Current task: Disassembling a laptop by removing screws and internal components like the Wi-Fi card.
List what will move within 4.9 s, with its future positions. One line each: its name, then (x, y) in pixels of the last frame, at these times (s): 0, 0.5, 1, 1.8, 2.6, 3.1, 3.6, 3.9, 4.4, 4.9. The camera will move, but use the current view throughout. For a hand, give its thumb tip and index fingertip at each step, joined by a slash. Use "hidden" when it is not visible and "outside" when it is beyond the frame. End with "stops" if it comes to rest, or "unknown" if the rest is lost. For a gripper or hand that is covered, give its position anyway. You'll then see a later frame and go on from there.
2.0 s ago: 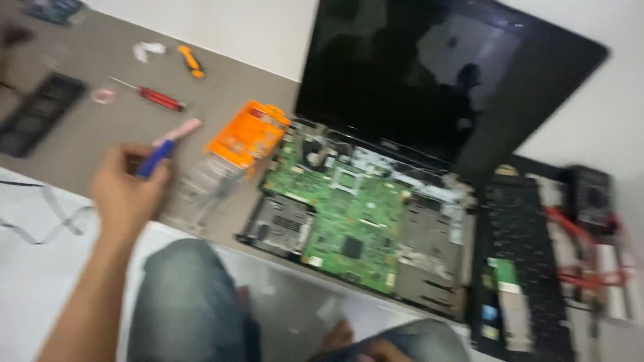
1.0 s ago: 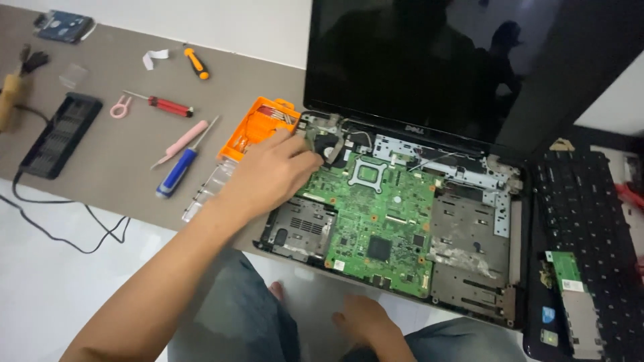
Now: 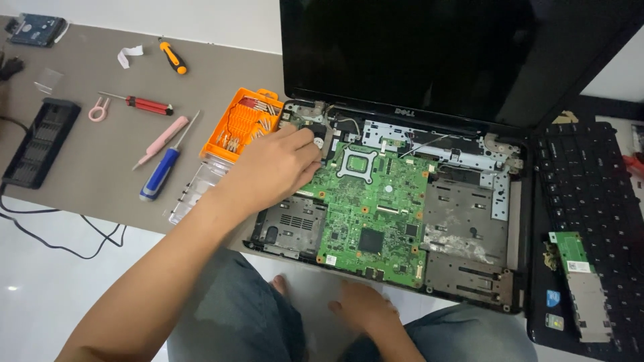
left hand: (317, 163)/(309, 163) (316, 163)/(310, 166) (317, 163)/(310, 163) (312, 168)/(311, 172) (317, 175)/(326, 170) (317, 233)/(306, 194) (272, 219)/(267, 197) (235, 261)/(230, 241) (194, 289)/(177, 274) (194, 293)/(183, 279)
right hand: (329, 305)/(342, 290) (329, 306)/(342, 289) (329, 307)/(340, 285) (328, 307)/(341, 294) (331, 306)/(341, 294) (327, 313)/(340, 312) (326, 309)/(346, 315) (332, 309)/(348, 313) (329, 312)/(342, 312) (332, 314)/(348, 317)

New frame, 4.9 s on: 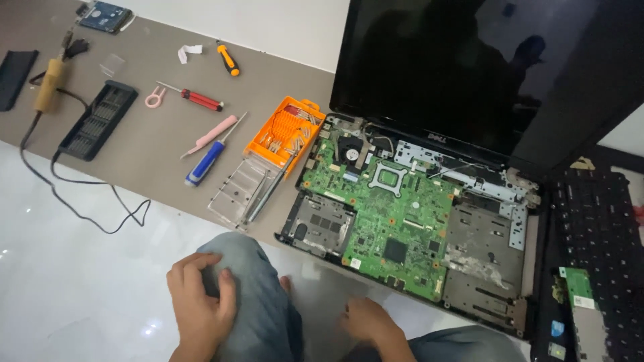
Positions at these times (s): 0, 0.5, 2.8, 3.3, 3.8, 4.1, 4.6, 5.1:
small green circuit board with metal card cage: (587, 317) (587, 317) (587, 317) (587, 311) (512, 312) (498, 307) (500, 305) (490, 311)
right hand: (339, 317)/(354, 323) (330, 320)/(346, 323) outside (593, 341)/(624, 338) (560, 332)/(537, 318) (542, 319)/(520, 310) (555, 329)/(545, 315) (532, 341)/(533, 343)

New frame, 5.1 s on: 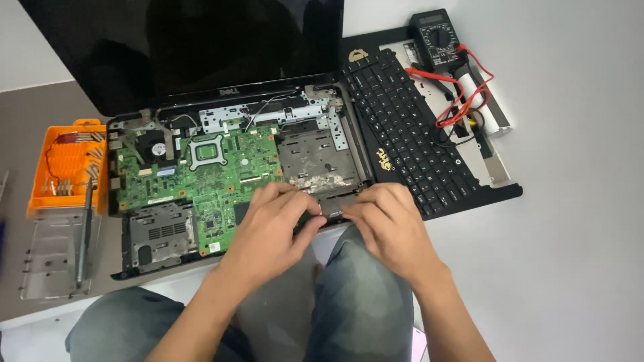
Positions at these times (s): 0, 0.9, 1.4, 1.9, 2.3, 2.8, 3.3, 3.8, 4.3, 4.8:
small green circuit board with metal card cage: (328, 209) (330, 200) (332, 200) (334, 199) (334, 199) (334, 198) stops
left hand: (321, 222)/(315, 216) (321, 215)/(326, 195) (321, 216)/(325, 201) (327, 217)/(326, 198) (330, 218)/(325, 199) (331, 215)/(327, 201) (332, 216)/(329, 203) stops
right hand: (348, 212)/(347, 213) (357, 219)/(372, 200) (354, 220)/(366, 202) (358, 219)/(370, 202) (358, 217)/(369, 203) (358, 217)/(369, 202) (362, 215)/(371, 201) stops

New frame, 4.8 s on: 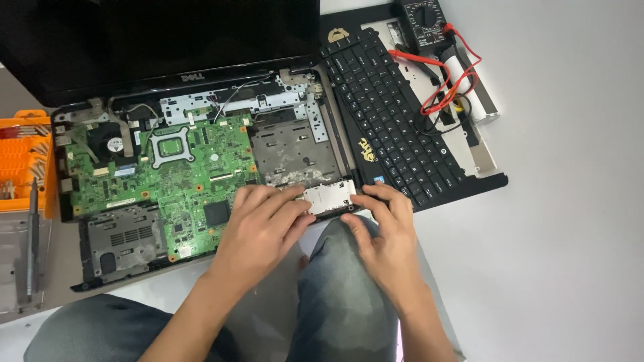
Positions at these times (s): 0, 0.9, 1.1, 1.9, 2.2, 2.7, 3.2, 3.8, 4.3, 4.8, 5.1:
small green circuit board with metal card cage: (317, 200) (317, 198) (313, 200) (298, 205) (299, 205) (289, 207) stops
left hand: (311, 215)/(309, 208) (308, 215)/(309, 207) (304, 221)/(302, 206) (286, 255)/(282, 229) (278, 260)/(270, 229) (268, 265)/(258, 234) stops
right hand: (344, 214)/(353, 196) (342, 214)/(352, 198) (345, 217)/(353, 200) (303, 240)/(286, 208) (295, 243)/(282, 216) (271, 234)/(258, 215) (272, 226)/(257, 211) stops

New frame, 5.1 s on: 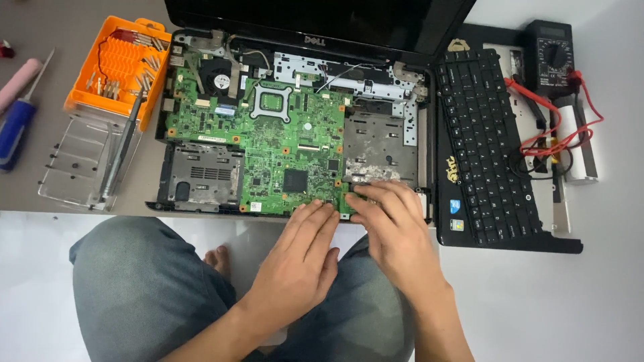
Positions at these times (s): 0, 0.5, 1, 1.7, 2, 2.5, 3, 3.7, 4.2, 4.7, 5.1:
left hand: (336, 249)/(340, 214) (337, 249)/(341, 217) (336, 249)/(341, 215) (336, 249)/(340, 215) (336, 249)/(341, 215) (336, 249)/(341, 215) (337, 248)/(341, 214) (340, 250)/(344, 213) (347, 249)/(359, 214) (346, 265)/(361, 221) (154, 250)/(147, 220)
right hand: (356, 213)/(349, 198) (360, 210)/(349, 199) (362, 207)/(351, 200) (363, 207)/(350, 200) (362, 207)/(350, 200) (364, 207)/(351, 199) (367, 205)/(352, 203) (359, 209)/(354, 206) (423, 244)/(446, 218) (396, 267)/(417, 211) unknown

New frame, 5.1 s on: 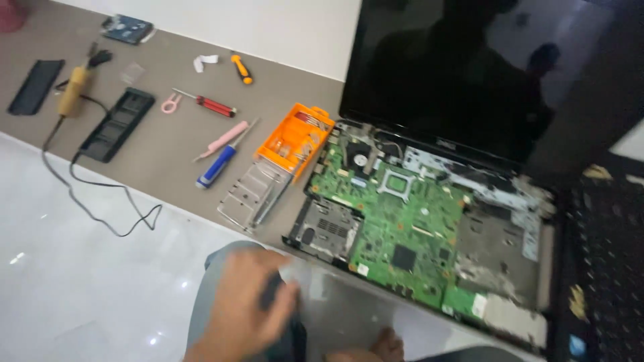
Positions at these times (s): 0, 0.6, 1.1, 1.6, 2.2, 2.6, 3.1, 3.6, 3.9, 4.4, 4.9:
grey metal precision screwdriver: (274, 199) (280, 194) (178, 181) (214, 175) (231, 165) (222, 165) (268, 246) (325, 284) (324, 293) (352, 335) (349, 308)
left hand: (294, 286)/(295, 260) (280, 204)/(271, 198) (181, 185)/(174, 178) (220, 173)/(220, 172) (251, 163)/(251, 164) (246, 166)/(246, 165) (265, 241)/(270, 234) (324, 288)/(329, 276) (322, 299)/(327, 286) (362, 346)/(356, 327) (374, 316)/(335, 287)

